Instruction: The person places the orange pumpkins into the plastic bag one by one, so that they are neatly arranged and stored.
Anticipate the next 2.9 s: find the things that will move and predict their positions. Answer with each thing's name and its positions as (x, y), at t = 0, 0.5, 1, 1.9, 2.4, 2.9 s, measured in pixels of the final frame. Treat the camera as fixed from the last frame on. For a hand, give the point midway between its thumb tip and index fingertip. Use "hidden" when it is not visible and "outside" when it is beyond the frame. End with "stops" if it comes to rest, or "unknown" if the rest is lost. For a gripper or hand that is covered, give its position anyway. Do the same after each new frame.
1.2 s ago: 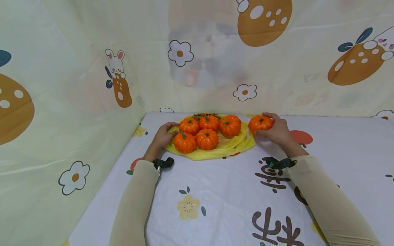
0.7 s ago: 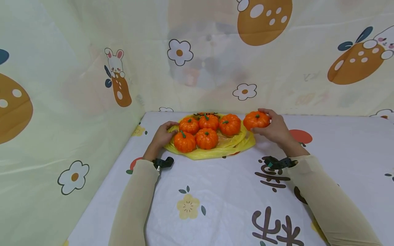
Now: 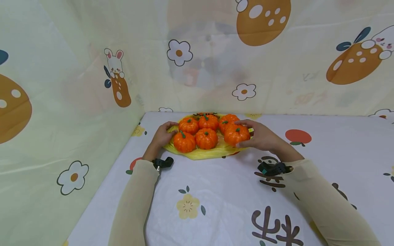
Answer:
small orange pumpkin: (236, 135) (232, 141) (231, 142) stops
right hand: (240, 134) (237, 139) (236, 140) (234, 140) (234, 139) (245, 140)

